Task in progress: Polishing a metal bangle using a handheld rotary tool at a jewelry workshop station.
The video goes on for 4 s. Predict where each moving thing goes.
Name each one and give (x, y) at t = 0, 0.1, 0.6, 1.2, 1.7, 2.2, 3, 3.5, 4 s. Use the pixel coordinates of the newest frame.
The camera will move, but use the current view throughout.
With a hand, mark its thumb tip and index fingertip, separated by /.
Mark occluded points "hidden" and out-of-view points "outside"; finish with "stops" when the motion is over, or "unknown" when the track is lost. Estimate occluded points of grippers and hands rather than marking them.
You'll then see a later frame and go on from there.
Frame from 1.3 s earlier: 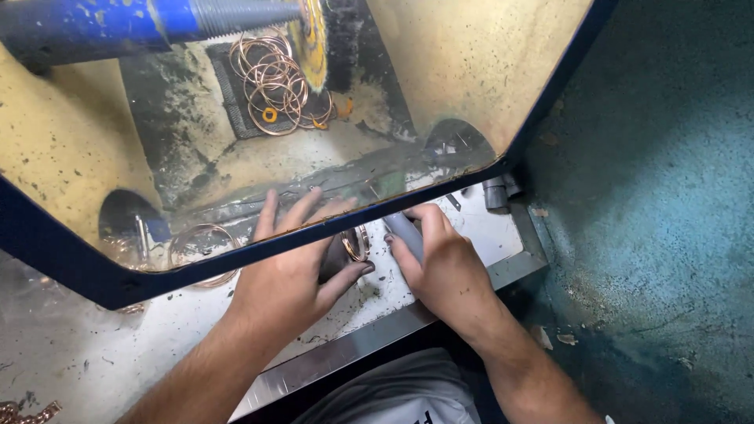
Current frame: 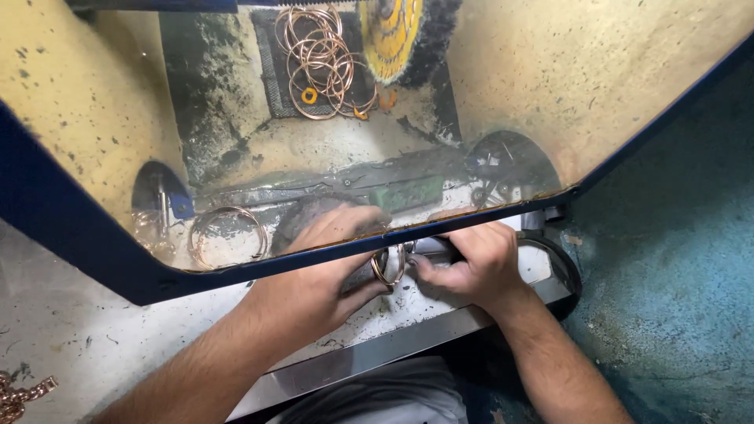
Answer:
left hand: (388, 287)/(389, 238) (387, 287)/(394, 236) (390, 287)/(411, 239) (393, 282)/(403, 240) (392, 278)/(410, 239) (390, 299)/(414, 243) (391, 288)/(401, 242) (390, 288)/(402, 245) (391, 290)/(405, 247)
right hand: (410, 256)/(430, 228) (412, 255)/(429, 230) (411, 254)/(432, 223) (413, 258)/(434, 227) (415, 260)/(430, 241) (418, 260)/(431, 238) (411, 258)/(433, 237) (411, 267)/(428, 246) (412, 263)/(428, 244)

